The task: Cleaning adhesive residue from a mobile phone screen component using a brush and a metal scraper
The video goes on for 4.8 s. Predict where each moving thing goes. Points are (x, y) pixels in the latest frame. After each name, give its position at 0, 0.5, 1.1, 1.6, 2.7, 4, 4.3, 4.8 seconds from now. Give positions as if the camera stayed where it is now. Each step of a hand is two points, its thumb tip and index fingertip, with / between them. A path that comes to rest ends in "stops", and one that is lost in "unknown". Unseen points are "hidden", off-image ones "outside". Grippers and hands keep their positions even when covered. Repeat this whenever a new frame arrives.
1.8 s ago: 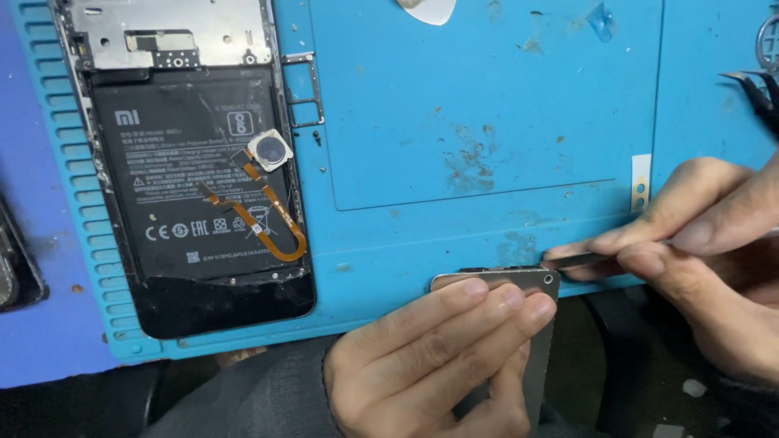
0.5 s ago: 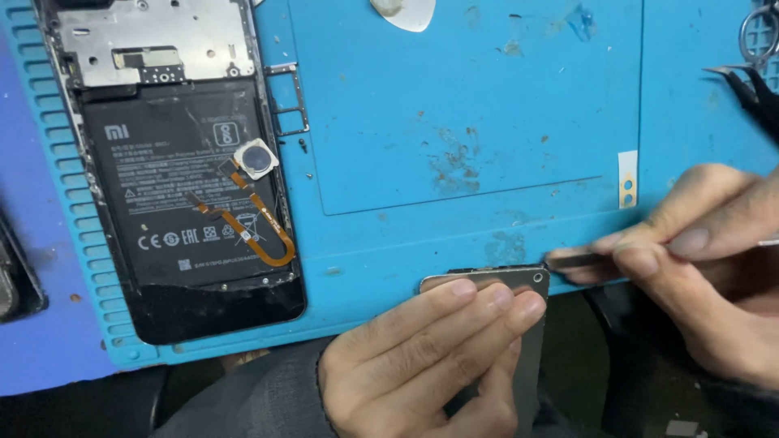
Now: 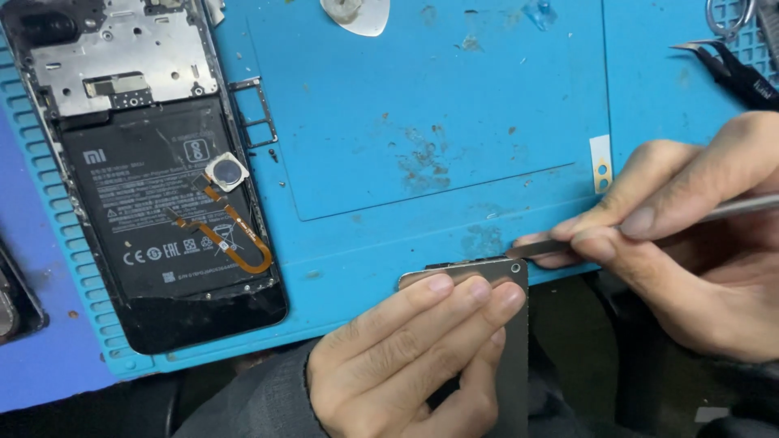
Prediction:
dark phone screen panel: (469, 371) (473, 375) (473, 375) (475, 382) (496, 401) (459, 383) (454, 387) (451, 387)
metal scraper: (669, 219) (690, 219) (758, 214) (560, 197) outside (674, 188) (654, 194) (666, 191)
left hand: (499, 327)/(496, 354) (506, 338)/(500, 354) (513, 337)/(501, 352) (526, 352)/(524, 354) (518, 363)/(530, 350) (494, 333)/(484, 352) (488, 353)/(478, 364) (482, 352)/(473, 368)
right hand: (588, 232)/(645, 207) (591, 234)/(657, 212) (714, 196)/(737, 167) (527, 265)/(514, 241) (734, 130)/(695, 134) (607, 192)/(618, 195) (590, 203)/(641, 165) (589, 200)/(634, 167)

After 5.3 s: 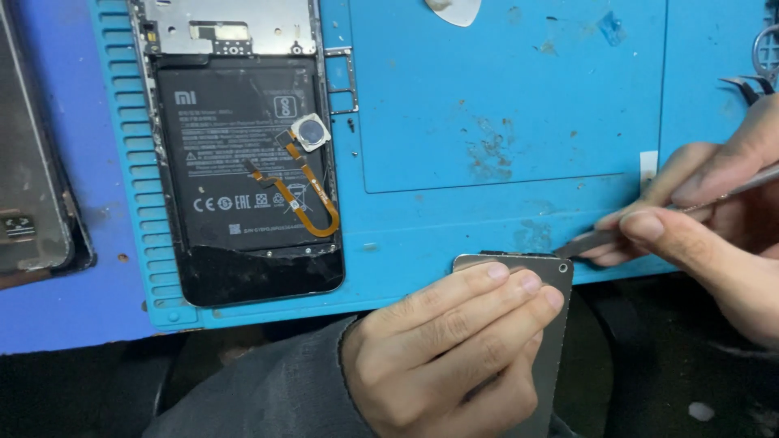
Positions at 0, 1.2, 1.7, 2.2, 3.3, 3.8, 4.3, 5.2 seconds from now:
dark phone screen panel: (502, 361) (496, 369) (494, 368) (494, 368) (507, 372) (508, 369) (519, 370) (520, 369)
metal scraper: (700, 204) (647, 197) (635, 196) (660, 202) (657, 205) (706, 209) (742, 200) (743, 207)
left hand: (542, 329)/(523, 345) (527, 341)/(519, 357) (524, 349)/(523, 358) (523, 343)/(525, 357) (536, 363)/(526, 362) (548, 346)/(536, 352) (559, 351)/(550, 349) (555, 345)/(548, 351)
right hand: (619, 208)/(663, 183) (564, 213)/(632, 186) (545, 215)/(617, 192) (584, 214)/(642, 183) (555, 223)/(612, 201) (618, 219)/(671, 188) (630, 219)/(696, 199) (618, 229)/(676, 202)

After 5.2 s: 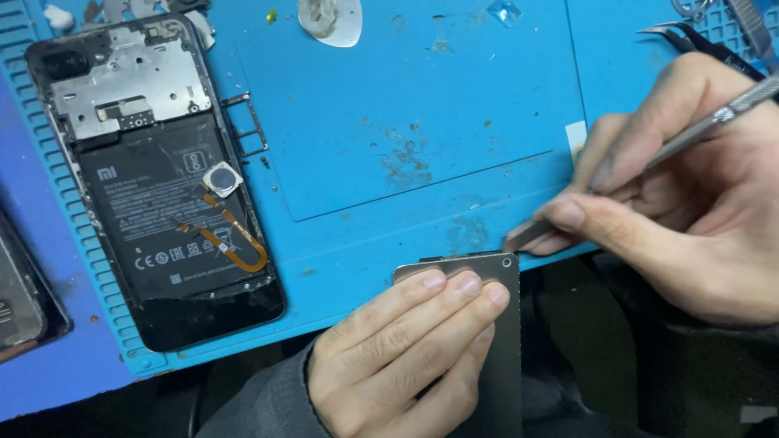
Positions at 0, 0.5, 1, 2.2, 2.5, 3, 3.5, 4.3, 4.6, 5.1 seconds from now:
dark phone screen panel: (463, 361) (471, 364) (485, 366) (528, 337) (524, 341) (520, 343) (519, 344) (517, 343) (478, 328) (477, 345)
metal scraper: (648, 167) (681, 213) (694, 219) (604, 295) (604, 309) (598, 310) (588, 306) (600, 309) (694, 202) (657, 161)
left hand: (493, 334)/(490, 340) (497, 334)/(497, 340) (501, 333)/(504, 330) (528, 311)/(533, 312) (529, 319)/(528, 316) (527, 321)/(529, 310) (523, 317)/(526, 315) (528, 311)/(527, 309) (508, 303)/(507, 313) (500, 314)/(497, 327)
right hand: (539, 208)/(583, 173) (578, 236)/(642, 199) (581, 235)/(651, 205) (600, 306)/(549, 260) (593, 311)/(552, 270) (586, 308)/(552, 270) (577, 303)/(547, 273) (607, 312)/(562, 266) (618, 196)/(631, 200) (585, 175)/(647, 131)

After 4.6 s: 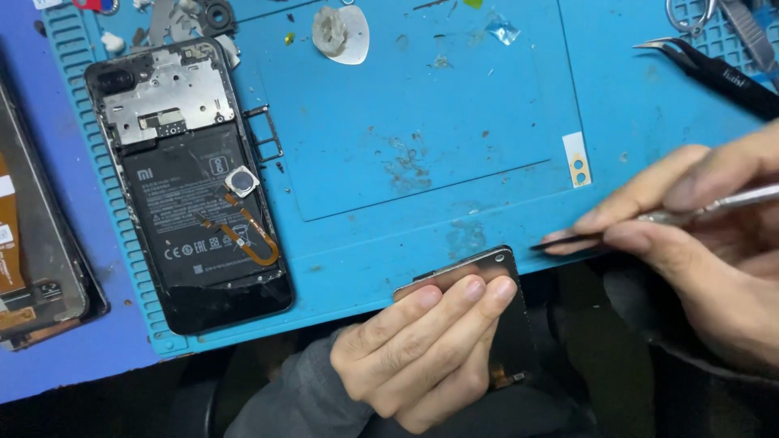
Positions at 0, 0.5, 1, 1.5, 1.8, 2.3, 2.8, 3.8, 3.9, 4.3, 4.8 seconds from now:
dark phone screen panel: (469, 331) (464, 346) (458, 347) (462, 346) (467, 349) (466, 350) (471, 350) (469, 353) stops
metal scraper: (688, 217) (639, 176) (623, 173) (615, 171) (615, 174) (631, 183) (629, 179) (611, 173) (606, 177) (630, 185) (624, 184)
left hand: (497, 309)/(497, 318) (486, 318)/(485, 330) (458, 365)/(483, 337) (483, 330)/(486, 329) (491, 326)/(487, 333) (490, 331)/(487, 338) (494, 333)/(491, 335) (495, 330)/(491, 333) (492, 337)/(490, 334) (493, 330)/(490, 333) (486, 338)/(486, 345)
right hand: (613, 210)/(626, 213) (573, 188)/(629, 147) (556, 192)/(613, 144) (544, 188)/(612, 141) (544, 195)/(600, 151) (552, 198)/(617, 153) (551, 195)/(609, 158) (538, 198)/(602, 154) (536, 199)/(597, 156) (546, 194)/(616, 156) (547, 197)/(597, 174)

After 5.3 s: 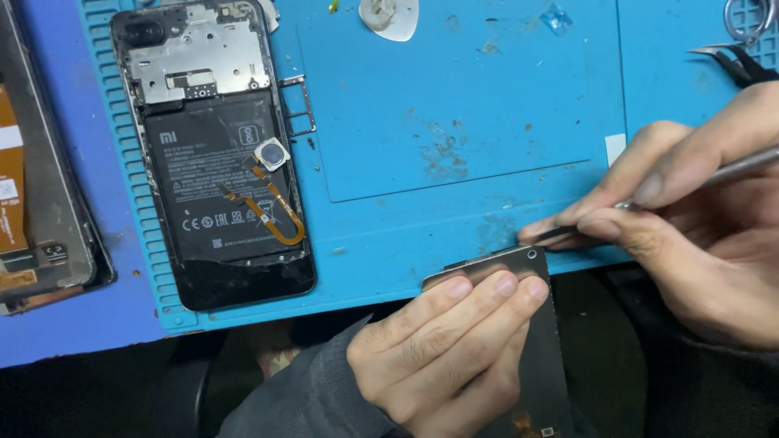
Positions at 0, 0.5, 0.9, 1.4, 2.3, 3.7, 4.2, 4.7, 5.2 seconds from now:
dark phone screen panel: (498, 352) (498, 352) (501, 355) (505, 351) (506, 401) (528, 437) (471, 425) (471, 191) (489, 79)
metal scraper: (669, 195) (692, 208) (678, 192) (701, 197) (640, 267) (735, 142) (666, 304) (653, 290) (729, 214)
left hand: (525, 337)/(522, 338) (524, 334)/(521, 337) (531, 326)/(523, 338) (536, 318)/(526, 334) (530, 377)/(532, 388) outside/(582, 425) outside/(560, 437) (533, 271)/(507, 202) (599, 115)/outside
right hand: (587, 196)/(635, 187) (603, 209)/(665, 189) (590, 206)/(665, 173) (605, 210)/(678, 182) (555, 313)/(553, 299) (662, 185)/(604, 201) (590, 324)/(625, 336) (611, 289)/(568, 191) (632, 224)/(640, 250)

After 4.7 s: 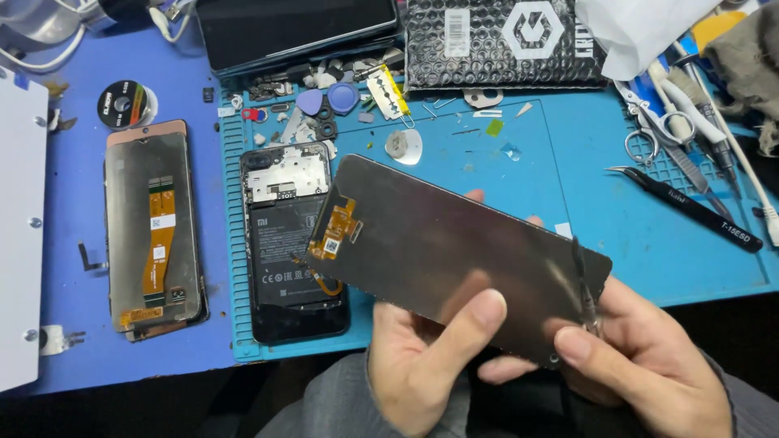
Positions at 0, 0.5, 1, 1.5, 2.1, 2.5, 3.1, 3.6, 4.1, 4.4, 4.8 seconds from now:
dark phone screen panel: (456, 259) (455, 195) (435, 189) (435, 190) (429, 185) (431, 186) (430, 181) (423, 181) (434, 217) (419, 214) (414, 198)
metal scraper: (593, 335) (623, 277) (718, 268) (666, 216) (708, 253) (686, 219) (663, 215) (668, 233) (672, 257) (712, 264) (699, 222)
left hand: (492, 311)/(480, 267) (498, 218)/(457, 159) (488, 228)/(485, 196) (495, 222)/(484, 205) (489, 221)/(475, 196) (495, 221)/(483, 200) (500, 225)/(489, 227) (500, 227)/(484, 225) (487, 222)/(472, 216) (476, 214)/(468, 222) (462, 195)/(444, 172)
right hand: (562, 334)/(530, 262) (561, 283)/(573, 302) (758, 277)/(729, 201) (650, 201)/(647, 197) (658, 254)/(672, 273) (620, 231)/(623, 236) (602, 219)/(641, 203) (591, 229)/(643, 224) (581, 227)/(638, 242) (581, 231)/(636, 252) (543, 193)/(600, 217)

